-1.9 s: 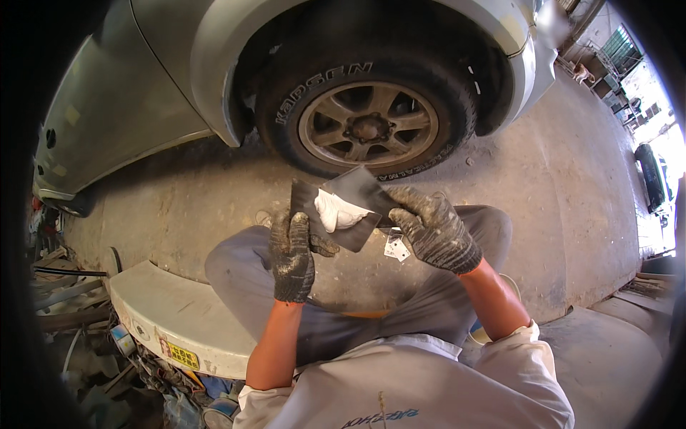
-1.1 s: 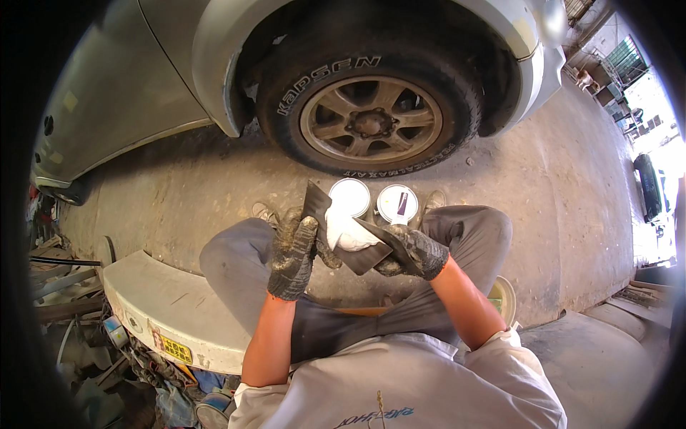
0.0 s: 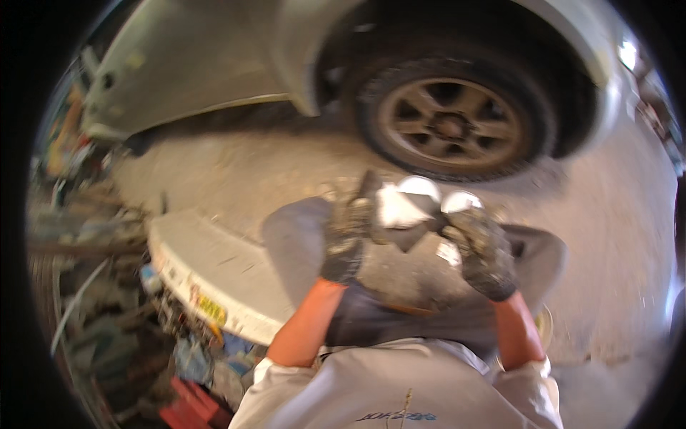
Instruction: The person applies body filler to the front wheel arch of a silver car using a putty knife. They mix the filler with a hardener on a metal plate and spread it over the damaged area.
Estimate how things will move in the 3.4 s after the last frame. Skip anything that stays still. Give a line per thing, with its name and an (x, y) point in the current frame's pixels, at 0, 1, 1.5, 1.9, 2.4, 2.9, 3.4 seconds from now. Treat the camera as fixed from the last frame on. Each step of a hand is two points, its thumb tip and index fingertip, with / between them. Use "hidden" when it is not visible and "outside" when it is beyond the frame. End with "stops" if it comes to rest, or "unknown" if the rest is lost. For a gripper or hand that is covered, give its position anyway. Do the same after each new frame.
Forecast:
metal mixing plate with filler: (392, 210) (423, 211) (400, 191) (400, 177) (400, 176) (404, 178) (407, 180)
flat metal putty spreader: (422, 209) (399, 153) (366, 158) (358, 154) (355, 156) (362, 156) (367, 156)
white and purple hardener tube: (469, 214) (469, 214) (461, 219) (459, 196) (448, 213) (452, 229) (443, 206)
left hand: (364, 204)/(364, 193) (402, 196)/(401, 195) (381, 182)/(382, 185) (379, 171)/(382, 174) (378, 169)/(384, 173) (382, 171)/(387, 174) (389, 175)/(393, 177)
right hand: (457, 234)/(454, 224) (465, 184)/(463, 187) (455, 219)/(470, 222) (450, 209)/(459, 200) (443, 233)/(451, 224) (447, 232)/(459, 215) (443, 216)/(440, 205)

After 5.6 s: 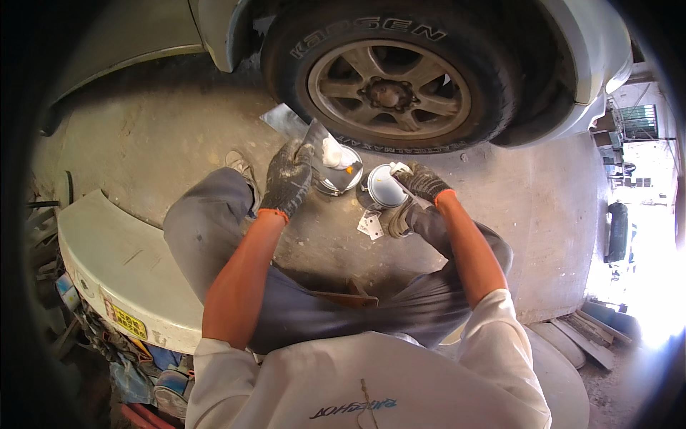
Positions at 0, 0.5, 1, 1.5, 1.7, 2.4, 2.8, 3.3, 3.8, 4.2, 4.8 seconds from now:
metal mixing plate with filler: (331, 157) (355, 188) (334, 208) (302, 187) (305, 189) (344, 219) (336, 202) (348, 175) (352, 192) (327, 166) (330, 182)
flat metal putty spreader: (284, 121) (317, 130) (398, 170) (358, 212) (356, 214) (407, 167) (408, 205) (400, 219) (404, 190) (415, 189) (374, 180)
white and purple hardener tube: (400, 171) (400, 176) (401, 182) (401, 187) stops
left hand: (308, 147)/(307, 148) (329, 177)/(329, 175) (298, 209)/(301, 205) (275, 206)/(277, 195) (277, 205)/(276, 192) (306, 228)/(311, 207) (301, 194)/(303, 188) (310, 201)/(316, 176) (306, 191)/(305, 177) (292, 193)/(279, 168) (307, 226)/(325, 202)
right hand: (396, 174)/(399, 170) (395, 172)/(398, 169) (411, 172)/(398, 164) (366, 221)/(371, 216) (360, 225)/(368, 215) (413, 184)/(415, 173) (416, 228)/(415, 201) (425, 250)/(419, 218) (437, 224)/(428, 191) (429, 198)/(428, 188) (396, 182)/(394, 174)

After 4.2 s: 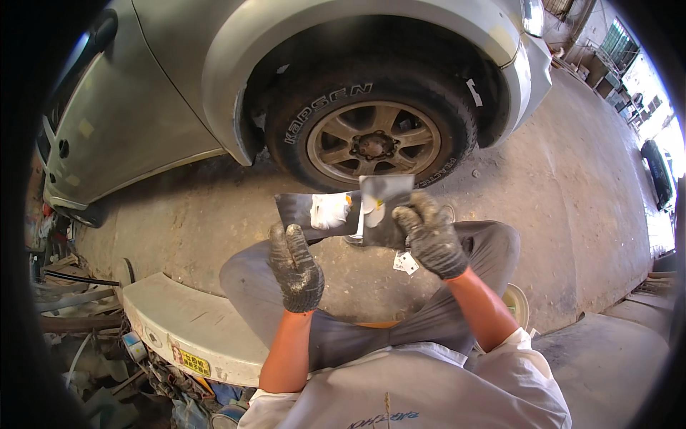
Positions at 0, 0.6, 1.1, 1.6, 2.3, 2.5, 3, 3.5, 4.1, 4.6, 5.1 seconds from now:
metal mixing plate with filler: (318, 213) (325, 224) (335, 235) (324, 212) (325, 221) (308, 214) (334, 212) (329, 227) (313, 209) (317, 220) (310, 214)
flat metal putty spreader: (385, 210) (355, 214) (367, 222) (342, 224) (359, 203) (372, 191) (365, 207) (378, 229) (332, 230) (352, 201) (351, 223)
left hand: (299, 237)/(288, 222) (319, 259)/(322, 237) (298, 243)/(299, 233) (311, 247)/(303, 220) (292, 238)/(285, 223) (290, 245)/(276, 220) (333, 252)/(327, 228) (297, 241)/(291, 222) (298, 240)/(291, 219) (293, 239)/(279, 217) (313, 246)/(303, 226)
right hand: (396, 212)/(398, 207) (370, 210)/(371, 205) (385, 233)/(370, 218) (389, 239)/(359, 218) (402, 220)/(374, 201) (403, 201)/(396, 189) (372, 204)/(377, 204) (377, 223)/(371, 214) (374, 243)/(345, 222) (394, 213)/(371, 192) (363, 214)/(369, 217)

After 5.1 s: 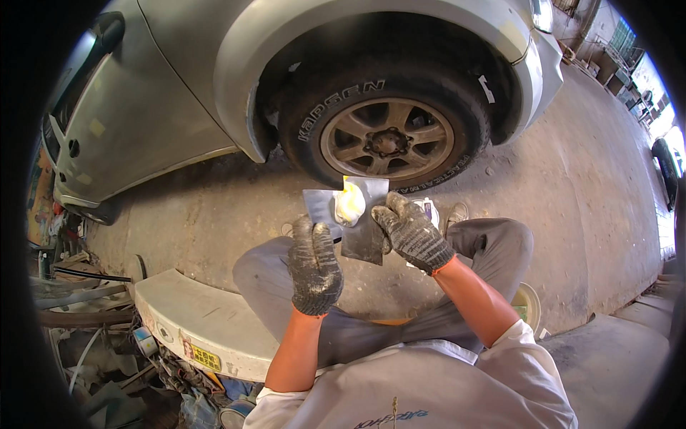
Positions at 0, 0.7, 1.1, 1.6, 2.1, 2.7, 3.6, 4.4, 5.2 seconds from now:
metal mixing plate with filler: (324, 210) (335, 221) (331, 203) (336, 206) (322, 204) (333, 206) (332, 202) (342, 214) (325, 213)
flat metal putty spreader: (364, 219) (369, 204) (361, 213) (357, 215) (384, 184) (362, 204) (357, 217) (365, 198) (361, 211)
left hand: (326, 242)/(317, 222) (301, 227)/(302, 219) (313, 233)/(302, 208) (317, 238)/(309, 208) (299, 229)/(289, 211) (333, 236)/(331, 223) (309, 220)/(303, 207) (311, 225)/(306, 211) (331, 239)/(323, 227)
right hand: (377, 210)/(383, 213) (389, 220)/(383, 196) (392, 230)/(366, 209) (393, 228)/(368, 203) (404, 202)/(399, 179) (373, 195)/(376, 196) (390, 230)/(364, 208) (402, 221)/(379, 196) (372, 217)/(371, 205)

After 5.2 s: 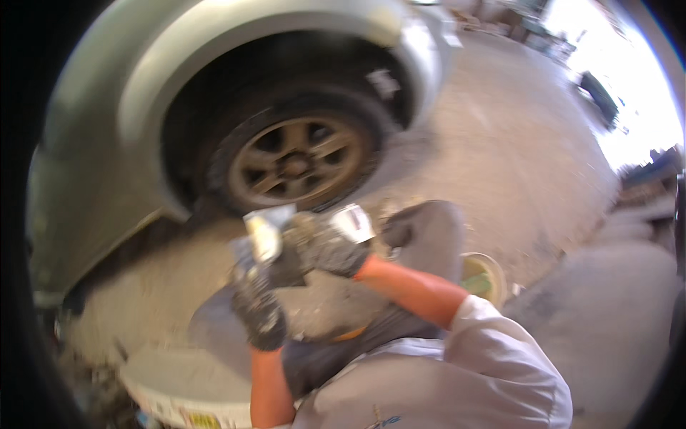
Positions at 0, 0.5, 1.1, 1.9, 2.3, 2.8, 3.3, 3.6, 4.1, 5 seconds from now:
metal mixing plate with filler: (245, 255) (238, 250) (232, 239) (239, 253) (235, 254) (270, 266) (237, 242) (245, 240) (260, 250) (238, 249)
flat metal putty spreader: (278, 243) (261, 225) (276, 244) (296, 211) (284, 250) (270, 206) (267, 244) (262, 251) (256, 231) (276, 245)
left hand: (258, 279)/(249, 269) (205, 256)/(205, 244) (226, 252)/(213, 240) (224, 284)/(211, 269) (242, 280)/(229, 263) (242, 282)/(234, 269) (234, 271)/(219, 257) (241, 270)/(226, 253) (228, 266)/(226, 256) (249, 273)/(241, 262)
right hand: (288, 246)/(285, 234) (281, 242)/(277, 229) (290, 261)/(272, 246) (320, 210)/(302, 199) (294, 238)/(295, 231) (283, 213)/(283, 198) (302, 257)/(273, 245) (301, 260)/(275, 244) (303, 236)/(269, 219) (284, 235)/(292, 235)

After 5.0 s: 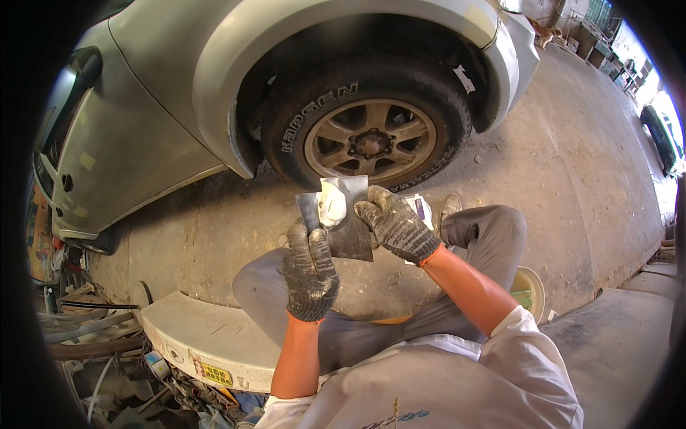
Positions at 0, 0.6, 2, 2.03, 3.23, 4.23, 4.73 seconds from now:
metal mixing plate with filler: (311, 212) (321, 225) (294, 215) (290, 214) (319, 236) (302, 232) (277, 263)
flat metal putty spreader: (347, 217) (345, 199) (350, 183) (357, 182) (328, 199) (349, 222) (324, 213)
left hand: (317, 238)/(311, 226) (285, 230)/(286, 222) (269, 234)/(268, 228) (268, 235)/(264, 229) (278, 242)/(279, 231) (263, 242)/(253, 229) (284, 240)/(302, 227)
right hand: (359, 208)/(365, 210) (361, 213)/(355, 193) (381, 195)/(364, 174) (381, 190)/(369, 169) (352, 208)/(352, 193) (380, 226)/(350, 212) (335, 198)/(337, 199)

